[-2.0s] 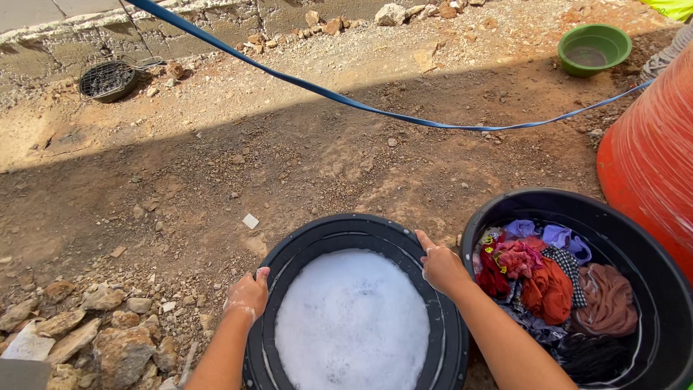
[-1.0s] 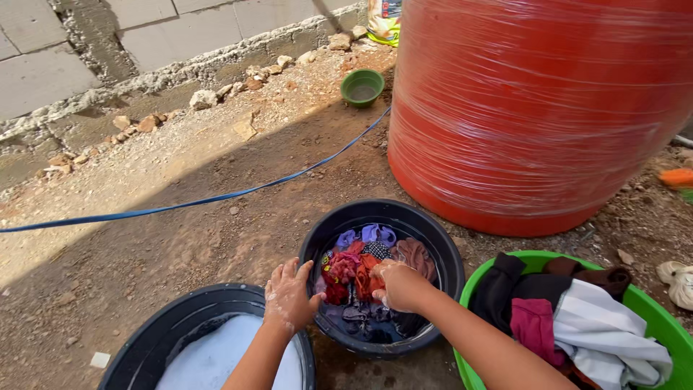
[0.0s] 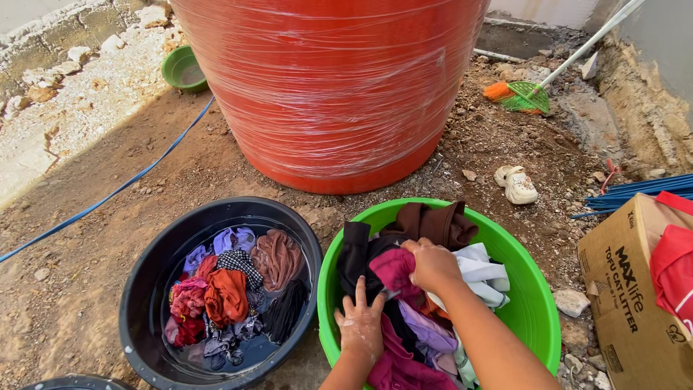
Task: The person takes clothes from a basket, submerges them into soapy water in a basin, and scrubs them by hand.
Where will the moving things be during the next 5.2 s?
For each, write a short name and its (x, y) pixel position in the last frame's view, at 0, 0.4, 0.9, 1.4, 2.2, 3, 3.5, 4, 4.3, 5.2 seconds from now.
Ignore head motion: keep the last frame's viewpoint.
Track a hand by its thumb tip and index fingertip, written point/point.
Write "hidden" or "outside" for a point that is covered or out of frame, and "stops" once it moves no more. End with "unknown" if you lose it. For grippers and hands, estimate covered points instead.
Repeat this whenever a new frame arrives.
purple printed shirt: (429, 330) (423, 328) (379, 271) (348, 261) outside outside outside outside outside outside
white garment: (479, 276) (484, 271) (465, 247) (471, 260) hidden hidden hidden hidden hidden hidden
magenta garment: (398, 276) (402, 257) (386, 246) (430, 250) hidden hidden hidden hidden hidden hidden
left hand: (373, 348)/(383, 300) (412, 343)/(413, 340) (336, 210)/(339, 218) (256, 203)/(265, 205) outside outside outside outside outside outside
right hand: (411, 281)/(402, 244) (412, 253)/(412, 229) (396, 278)/(372, 230) (348, 259)/(367, 249) outside outside outside outside outside outside

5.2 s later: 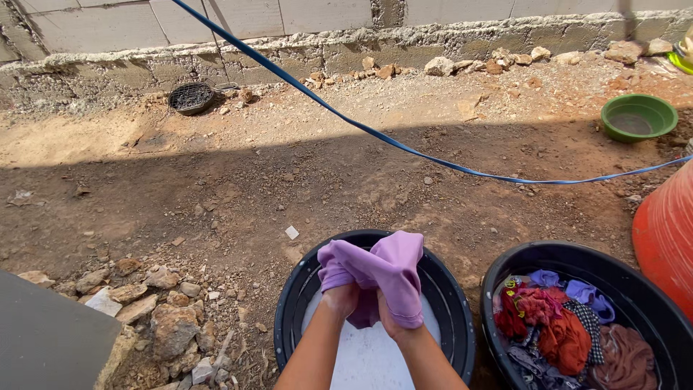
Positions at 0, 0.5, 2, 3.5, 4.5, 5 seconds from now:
purple printed shirt: (376, 273) (386, 278) (376, 292) (375, 321) (382, 285) (380, 278)
left hand: (343, 245)/(365, 247) (347, 247)/(353, 237) (343, 248)/(363, 248) (361, 261)/(373, 269) (321, 266)/(312, 251) (284, 242)/(277, 239)
right hand: (406, 259)/(398, 246) (407, 252)/(404, 247) (405, 253)/(394, 239) (387, 298)/(375, 296) (478, 249)/(466, 246) (516, 238)/(509, 237)

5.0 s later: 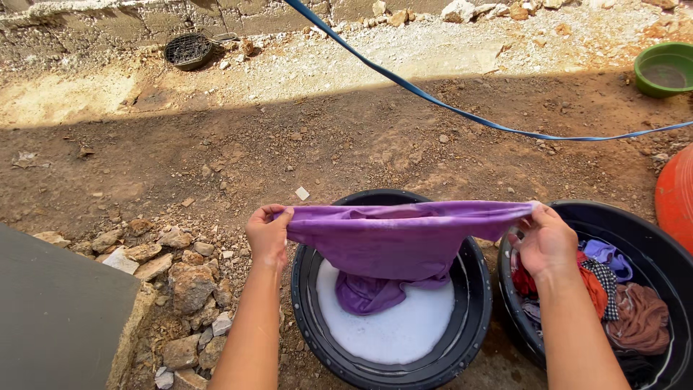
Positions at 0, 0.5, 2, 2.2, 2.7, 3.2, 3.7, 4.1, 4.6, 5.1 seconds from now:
purple printed shirt: (390, 244) (401, 239) (383, 294) (372, 290) (395, 291) (386, 257) (401, 262) (404, 283) (403, 274) (404, 312)
left hand: (290, 208)/(283, 205) (305, 188)/(293, 169) (378, 331)/(368, 284) (376, 333)/(363, 294) (375, 312)/(352, 291) (339, 243)/(334, 238) (391, 258)/(388, 254) (397, 278)/(391, 250) (401, 250)/(409, 250) (364, 252)/(385, 258)
right hand: (533, 203)/(525, 201) (547, 197)/(537, 195) (381, 315)/(383, 286) (382, 319)/(386, 298) (419, 271)/(412, 272) (418, 226)/(411, 233) (406, 277)/(387, 215) (417, 265)/(421, 261) (403, 222)/(420, 241) (379, 258)/(382, 277)

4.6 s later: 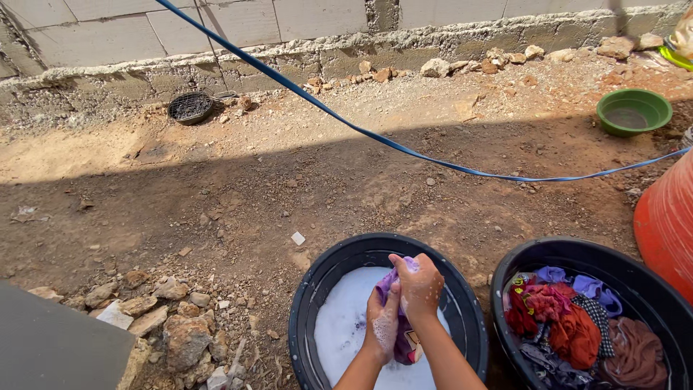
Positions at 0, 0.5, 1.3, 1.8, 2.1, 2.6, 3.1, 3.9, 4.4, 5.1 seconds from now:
purple printed shirt: (396, 309) (399, 348) (386, 326) (376, 305) (383, 357) (395, 316) (378, 318) (390, 316) (389, 322) (382, 315)
left hand: (392, 285)/(401, 284) (357, 288)/(378, 293) (379, 283)/(387, 281) (360, 273)/(369, 292) (369, 287)/(385, 291) (369, 294)/(364, 287) (338, 291)/(339, 289) (356, 319)/(347, 306) (373, 313)/(368, 301) (370, 282)/(385, 293)
right hand: (393, 256)/(411, 274) (372, 293)/(376, 313) (382, 303)/(379, 285) (371, 301)/(384, 320) (380, 277)/(383, 294) (425, 264)/(431, 281) (404, 310)/(422, 293) (419, 290)/(424, 293) (417, 292)/(417, 294) (380, 297)/(387, 313)

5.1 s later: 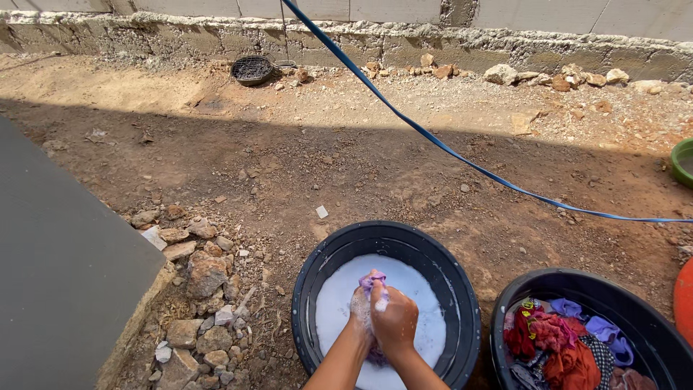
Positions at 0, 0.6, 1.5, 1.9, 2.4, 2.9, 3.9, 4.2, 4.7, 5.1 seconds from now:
purple printed shirt: (375, 298) (384, 332) (376, 285) (380, 290) (387, 317) (367, 282) (363, 301) (371, 327) (392, 306) (378, 314)
left hand: (371, 267)/(383, 280) (391, 283)/(401, 291) (366, 252)/(377, 259) (375, 262)/(388, 271) (398, 294)/(398, 285) (381, 258)/(388, 263) (372, 269)/(383, 281) (385, 275)/(392, 289) (398, 294)/(396, 302) (379, 264)/(389, 276)
right hand: (376, 281)/(379, 297) (395, 274)/(390, 267) (376, 281)/(380, 295) (377, 287)/(381, 293) (386, 296)/(383, 287) (342, 289)/(365, 293) (366, 285)/(363, 296) (396, 258)/(401, 261) (415, 255)/(412, 256) (388, 252)/(395, 275)

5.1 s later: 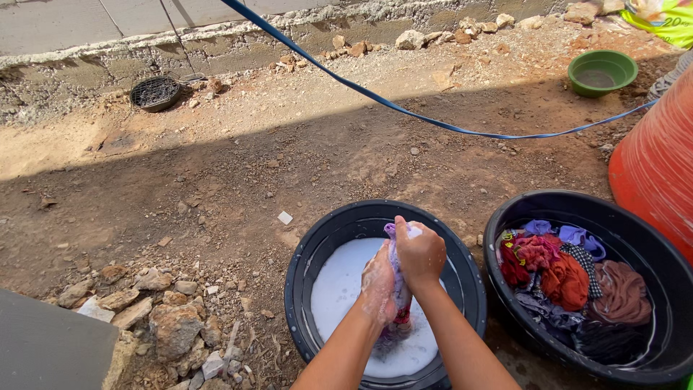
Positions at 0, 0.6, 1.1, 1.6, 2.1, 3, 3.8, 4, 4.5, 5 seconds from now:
purple printed shirt: (397, 287) (401, 303) (393, 314) (409, 293) (396, 308) (410, 307) (389, 280) (418, 304) (408, 303) (397, 307)
left hand: (380, 240)/(395, 247) (369, 232)/(381, 248) (387, 244)/(397, 253) (398, 288)/(393, 277) (394, 245)/(407, 259) (405, 248)/(419, 262) (385, 237)/(403, 254) (399, 249)/(422, 265) (403, 254)/(417, 268) (416, 277)/(417, 275)
right hand: (388, 224)/(401, 244) (371, 259)/(380, 273) (397, 238)/(405, 258) (412, 264)/(423, 265) (388, 246)/(399, 267) (407, 221)/(406, 230) (385, 275)/(400, 279) (426, 236)/(429, 250) (412, 255)/(415, 272) (413, 254)/(408, 237)

